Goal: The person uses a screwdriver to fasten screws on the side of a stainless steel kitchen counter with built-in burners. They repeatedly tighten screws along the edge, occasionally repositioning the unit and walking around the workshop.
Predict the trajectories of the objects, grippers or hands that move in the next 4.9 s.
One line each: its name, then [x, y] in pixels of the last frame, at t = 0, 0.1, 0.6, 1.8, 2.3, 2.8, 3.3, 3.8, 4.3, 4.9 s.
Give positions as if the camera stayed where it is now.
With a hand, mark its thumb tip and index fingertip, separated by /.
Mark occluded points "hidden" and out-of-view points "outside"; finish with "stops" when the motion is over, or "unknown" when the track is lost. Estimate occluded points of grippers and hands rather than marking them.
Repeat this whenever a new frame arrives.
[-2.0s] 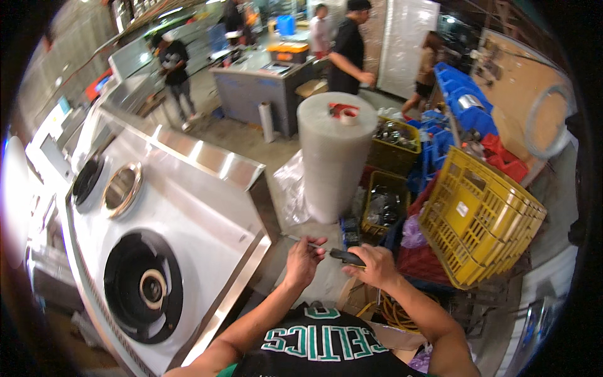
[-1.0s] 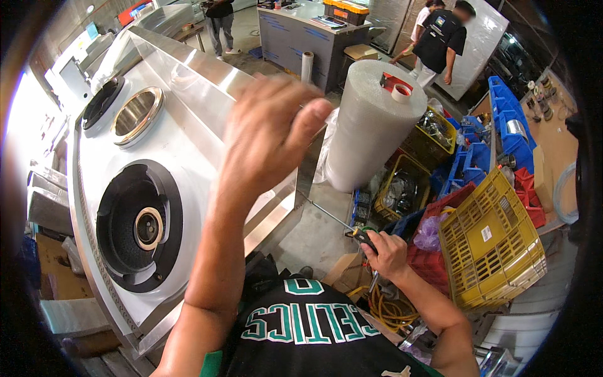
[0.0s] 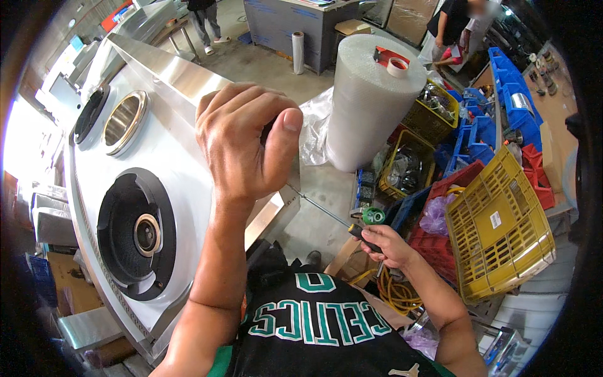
black and yellow screwdriver: [350, 227] [350, 226] [348, 231] [345, 220] [348, 220] [354, 226] [355, 273] [348, 203] [347, 188] [331, 75]
left hand: [299, 115]/[287, 115] [297, 115]/[287, 114] [299, 114]/[288, 115] [294, 184]/[303, 183] [295, 185]/[304, 184] [303, 186]/[315, 183] [302, 191]/[318, 185] [291, 212]/[304, 214] [270, 261]/[277, 265] [299, 249]/[304, 252]
right hand: [364, 235]/[358, 238] [363, 238]/[364, 231] [359, 237]/[350, 250] [357, 233]/[362, 223] [360, 232]/[363, 220] [367, 244]/[369, 231] [353, 286]/[359, 279] [340, 204]/[344, 210] [341, 189]/[347, 190] [331, 83]/[329, 87]

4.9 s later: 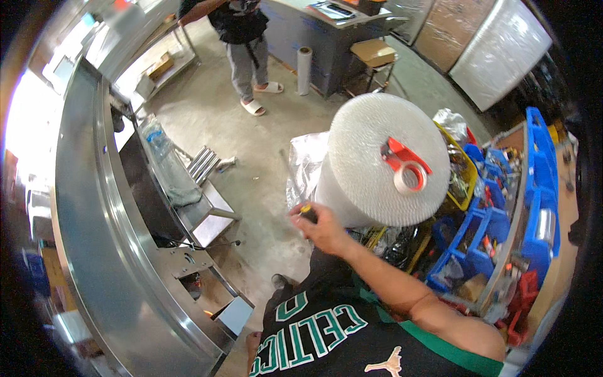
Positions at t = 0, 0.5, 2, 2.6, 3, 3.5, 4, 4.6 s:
black and yellow screwdriver: [301, 198] [383, 117] [451, 119] [361, 51] [375, 55] [416, 63] [440, 89] [480, 76]
left hand: [255, 327]/[261, 328] [266, 315]/[269, 317] [240, 214]/[239, 222] [227, 125]/[227, 130] [276, 93]/[277, 98] [338, 68]/[335, 70] [384, 77]/[378, 79] [432, 58]/[428, 59]
right hand: [294, 219]/[294, 217] [369, 128]/[365, 132] [429, 132]/[433, 118] [348, 55]/[352, 57] [368, 52]/[372, 57] [415, 63]/[410, 63] [438, 86]/[436, 88] [477, 74]/[476, 77]

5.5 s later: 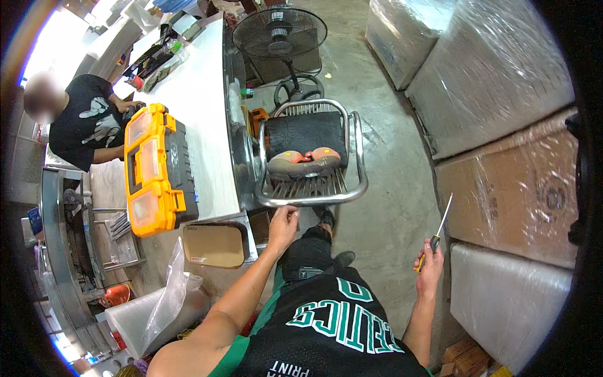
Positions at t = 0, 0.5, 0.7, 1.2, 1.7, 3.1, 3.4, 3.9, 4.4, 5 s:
black and yellow screwdriver: [436, 237] [378, 198] [388, 190] [404, 157] [413, 160] stops
left hand: [297, 213]/[294, 210] [291, 191]/[287, 195] [301, 187]/[298, 193] [275, 202]/[270, 205] [267, 170]/[265, 166] [251, 196]/[250, 200] [251, 192]/[250, 196] [265, 184]/[265, 187] [261, 188]/[260, 191] [273, 194]/[274, 196]
right hand: [427, 246]/[425, 243] [372, 197]/[365, 200] [379, 190]/[375, 191] [397, 165]/[399, 165] [406, 164]/[403, 168] stops

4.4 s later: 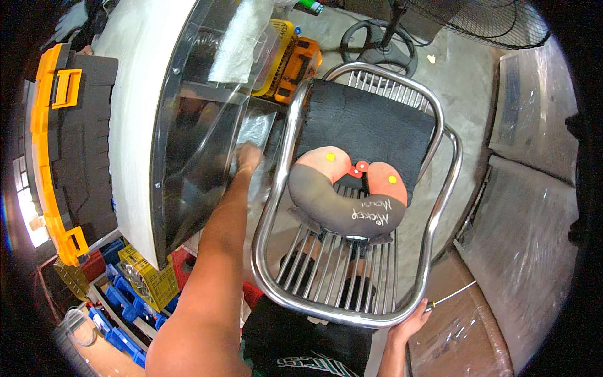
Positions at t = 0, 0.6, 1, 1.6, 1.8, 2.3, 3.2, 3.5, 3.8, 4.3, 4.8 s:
black and yellow screwdriver: [434, 304] [434, 297] [438, 287] [307, 303] [254, 299] [155, 274] [76, 185] [75, 140] [80, 104] [77, 92] [64, 129]
left hand: [254, 153]/[252, 154] [264, 170]/[265, 170] [232, 231]/[236, 226] [263, 335]/[264, 330] [243, 326]/[247, 328] [162, 284]/[165, 284] [97, 197]/[100, 195] [87, 163]/[91, 162] [100, 168]/[102, 168] [91, 165]/[94, 166] [90, 171]/[93, 172]
right hand: [427, 300]/[422, 297] [426, 293]/[424, 287] [422, 288]/[424, 285] [390, 274]/[391, 266] [364, 264]/[359, 258] [158, 285]/[161, 273] [75, 192]/[79, 184] [74, 147]/[78, 140] [78, 105]/[82, 99] [76, 95]/[79, 92] [63, 130]/[65, 125]

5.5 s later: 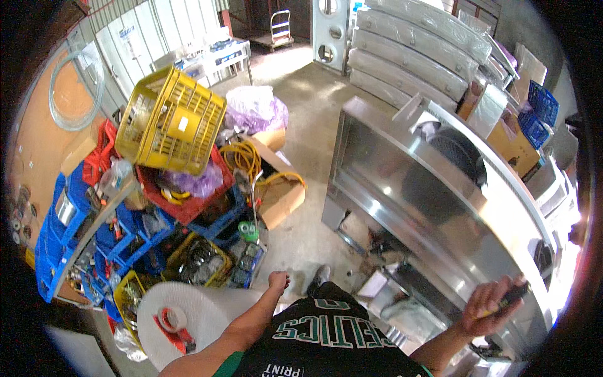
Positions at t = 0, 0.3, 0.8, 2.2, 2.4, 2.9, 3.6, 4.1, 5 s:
black and yellow screwdriver: [516, 292] [543, 256] [532, 288] [289, 139] [297, 139] [289, 151] [288, 158] [294, 159] [292, 168]
left hand: [287, 268]/[287, 269] [284, 221]/[282, 221] [323, 191]/[322, 191] [343, 157]/[342, 161] [330, 154]/[328, 157] [316, 187]/[311, 188] [318, 194]/[312, 196] [327, 190]/[322, 196] [304, 178]/[295, 185]
right hand: [522, 301]/[519, 281] [548, 254]/[551, 233] [528, 273]/[535, 278] [289, 133]/[292, 146] [297, 130]/[290, 141] [288, 141]/[282, 153] [286, 148]/[283, 161] [291, 149]/[287, 162] [284, 160]/[286, 163]

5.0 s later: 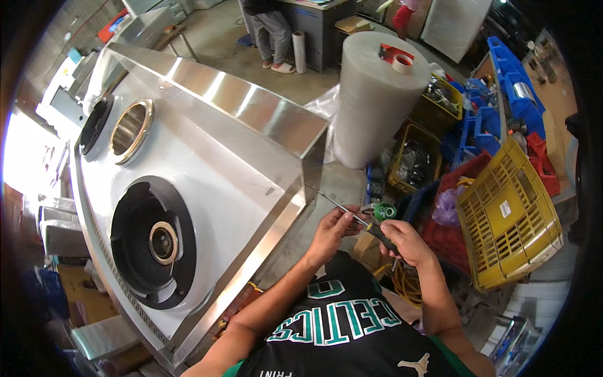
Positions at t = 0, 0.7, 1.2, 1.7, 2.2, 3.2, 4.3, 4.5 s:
black and yellow screwdriver: [367, 226] [384, 220] [373, 222] [369, 223] [363, 228] [372, 223] [363, 226] [364, 226]
left hand: [349, 214]/[358, 210] [355, 200]/[361, 208] [353, 203]/[361, 207] [346, 205]/[354, 205] [344, 204]/[350, 207] [350, 201]/[355, 208] [346, 205]/[351, 208] [345, 203]/[350, 207]
right hand: [381, 230]/[377, 234] [407, 223]/[397, 226] [405, 228]/[395, 232] [402, 230]/[391, 236] [395, 239]/[390, 240] [403, 228]/[393, 231] [396, 239]/[391, 237] [384, 247]/[394, 239]

